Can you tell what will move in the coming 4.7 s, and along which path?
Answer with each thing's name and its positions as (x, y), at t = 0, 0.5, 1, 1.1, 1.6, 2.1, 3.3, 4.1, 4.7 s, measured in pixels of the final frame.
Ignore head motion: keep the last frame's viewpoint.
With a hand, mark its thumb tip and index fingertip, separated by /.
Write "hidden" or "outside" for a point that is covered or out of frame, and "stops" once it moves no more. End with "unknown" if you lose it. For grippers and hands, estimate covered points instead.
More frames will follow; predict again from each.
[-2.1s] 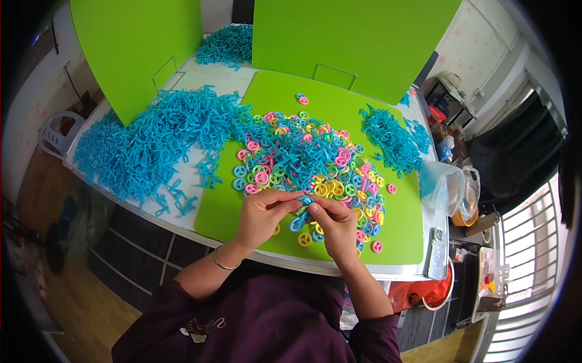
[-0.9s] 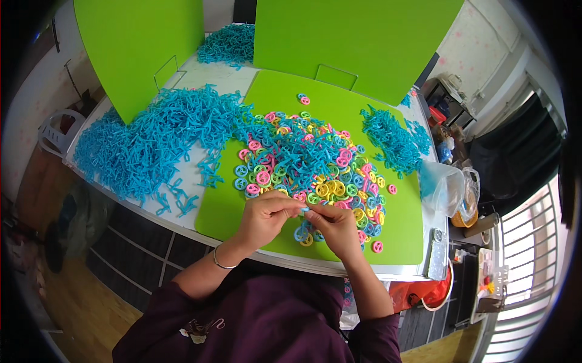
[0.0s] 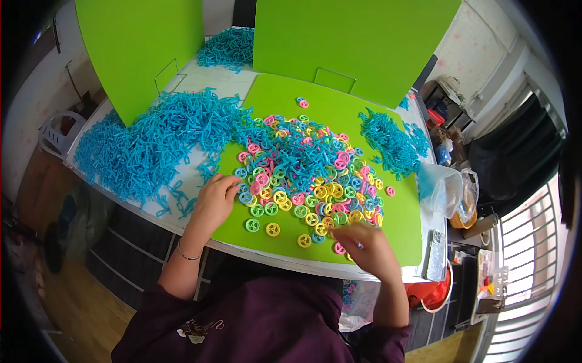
blue plastic wheel: (243, 188) (244, 183) (281, 181) (279, 181) (283, 189) (288, 192) (287, 195) (307, 189) (304, 189)
left hand: (240, 193)/(238, 183) (247, 187)/(243, 178) (279, 183)/(277, 179) (278, 183)/(276, 179) (281, 189)/(282, 184) (286, 193)/(288, 190) (287, 195)/(288, 192) (300, 194)/(305, 183) (297, 191)/(302, 184)
right hand: (339, 242)/(334, 229) (309, 187)/(310, 180) (304, 204)/(299, 193) (303, 208)/(298, 197) (313, 197)/(317, 188) (305, 200)/(310, 171) (330, 186)/(340, 158) (318, 193)/(314, 186) (311, 194)/(311, 188)

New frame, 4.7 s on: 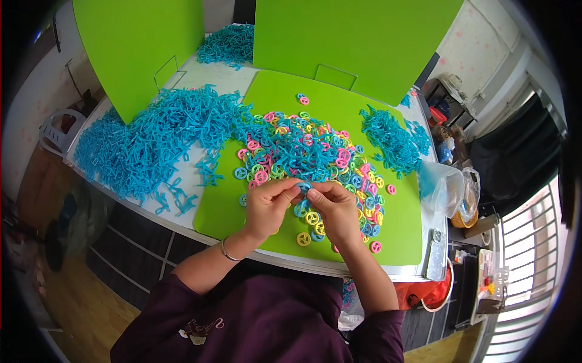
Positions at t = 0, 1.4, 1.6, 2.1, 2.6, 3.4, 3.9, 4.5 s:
blue plastic wheel: (303, 187) hidden (343, 193) (348, 194) (340, 197) (301, 211) hidden hidden
teal plastic clip: (305, 196) (306, 185) (357, 175) (358, 176) (342, 182) (304, 196) (302, 200) (349, 264)
blue plastic wheel: hidden hidden hidden hidden hidden (294, 190) (295, 194) (340, 265)
left hand: (296, 189)/(300, 181) (296, 186)/(300, 183) (298, 193)/(297, 183) (266, 188)/(264, 177) (272, 191)/(270, 179) (288, 191)/(291, 183) (284, 195)/(288, 188) (238, 178)/(237, 164)
right hand: (310, 191)/(309, 186) (314, 206)/(304, 200) (348, 185)/(349, 174) (358, 174)/(350, 172) (348, 176)/(337, 174) (305, 198)/(301, 188) (300, 204)/(299, 185) (345, 273)/(341, 257)

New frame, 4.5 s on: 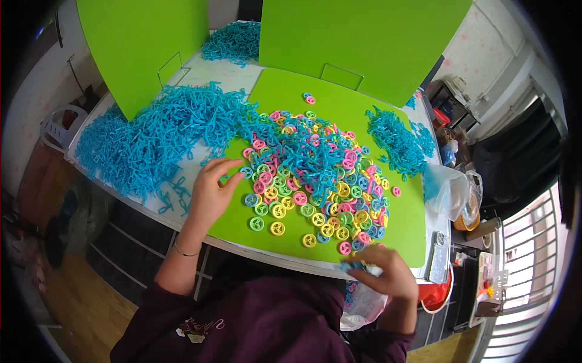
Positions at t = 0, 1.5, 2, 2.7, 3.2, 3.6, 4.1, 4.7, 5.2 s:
blue plastic wheel: (251, 200) (309, 195) (306, 200) (304, 207) (308, 233) (311, 256) (311, 256) (308, 236) (296, 234)
teal plastic clip: hidden (317, 203) (310, 207) (302, 218) (315, 221) (315, 242) (320, 239) (314, 222) (307, 223)
blue plastic wheel: (246, 172) (246, 172) (246, 172) (246, 172) (246, 172) (251, 166) (287, 191) (312, 208) (309, 209)
left hand: (242, 177)/(241, 163) (302, 191)/(307, 185) (299, 198)/(303, 194) (292, 190)/(298, 188) (242, 176)/(242, 161) (256, 173)/(256, 162) (285, 191)/(288, 183) (301, 211)/(304, 204) (304, 209)/(305, 204)
right hand: (350, 275)/(347, 259) (316, 205)/(315, 193) (308, 213)/(310, 197) (323, 215)/(322, 196) (323, 211)/(319, 207) (327, 195)/(323, 196) (308, 237)/(308, 227) (322, 212)/(321, 207) (315, 218)/(316, 213)

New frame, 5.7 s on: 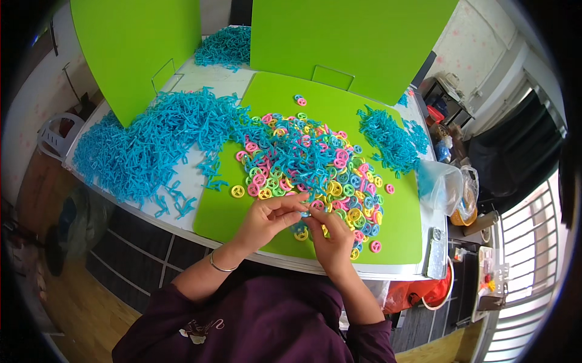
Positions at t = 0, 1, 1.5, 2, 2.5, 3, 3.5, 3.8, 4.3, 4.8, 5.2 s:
green plastic wheel: hidden (251, 222) (274, 207) (296, 208) (296, 212) (295, 205) (297, 209) (297, 210) (316, 226) (334, 242) (321, 241)
teal plastic clip: hidden hidden hidden (315, 211) (304, 218) (304, 214) (304, 215) (305, 220) (325, 237) (333, 227) (320, 228)
left hand: (300, 215)/(304, 206) (255, 227)/(247, 211) (272, 210)/(269, 205) (288, 206)/(293, 201) (288, 213)/(290, 207) (289, 204)/(293, 202) (290, 210)/(292, 203) (293, 212)/(296, 201) (299, 197)/(302, 185) (299, 191)/(304, 182) (298, 218)/(301, 212)
right hand: (309, 220)/(312, 209) (327, 209)/(329, 197) (320, 205)/(315, 197) (313, 216)/(314, 207) (303, 222)/(304, 216) (303, 219)/(304, 219) (301, 220)/(306, 212) (304, 227)/(303, 214) (327, 230)/(323, 225) (336, 211)/(335, 215) (323, 211)/(321, 216)

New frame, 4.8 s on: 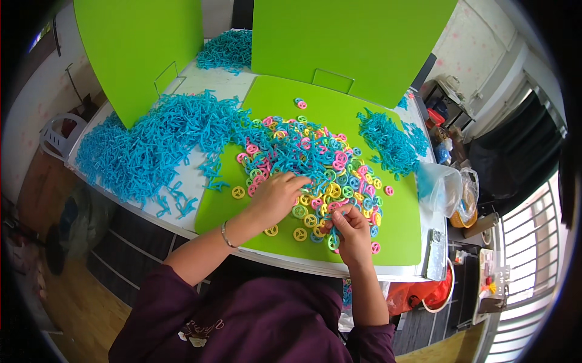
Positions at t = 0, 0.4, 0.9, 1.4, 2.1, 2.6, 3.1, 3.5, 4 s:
green plastic wheel: (334, 242) (322, 242) (315, 245) (314, 249) (312, 244) (296, 236) (299, 238) (303, 242) (309, 241)
teal plastic clip: (333, 229) (320, 229) (315, 233) (315, 235) (314, 233) (302, 223) (305, 227) (308, 230) (313, 229)
left hand: (300, 193)/(305, 184) (299, 219)/(301, 214) (293, 215)/(298, 214) (295, 215)/(300, 213) (298, 215)/(300, 214) (295, 207)/(296, 204) (296, 209)/(296, 205) (296, 211)/(298, 206) (297, 214)/(298, 207)
right hand: (336, 213)/(336, 216) (324, 212)/(321, 217) (317, 214)/(315, 219) (318, 214)/(321, 219) (319, 210)/(323, 218) (307, 215)/(308, 206) (308, 214)/(312, 202) (308, 219)/(314, 201) (309, 218)/(316, 204)

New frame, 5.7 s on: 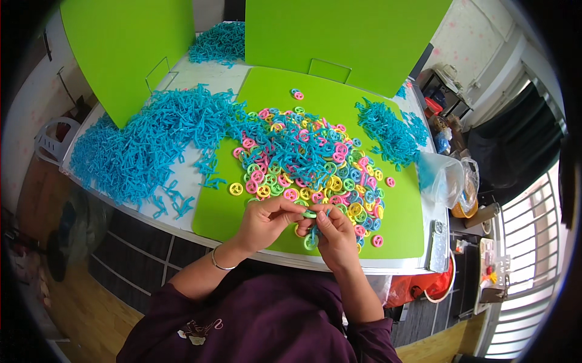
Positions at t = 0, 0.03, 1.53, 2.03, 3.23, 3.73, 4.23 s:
teal plastic clip: (314, 231) (314, 231) (312, 213) (307, 219) hidden hidden hidden
yellow plastic wheel: (236, 189) (236, 189) (236, 189) (236, 189) (262, 190) (300, 196) (300, 197)
left hand: (295, 212)/(301, 210) (295, 212)/(301, 209) (300, 211)/(297, 214) (302, 213)/(301, 209) (259, 191)/(257, 181) (293, 196)/(294, 192) (296, 198)/(297, 188)
right hand: (322, 213)/(311, 206) (322, 212)/(311, 205) (316, 214)/(319, 206) (315, 217)/(318, 210) (328, 183)/(320, 175) (313, 201)/(314, 198) (312, 208)/(317, 186)

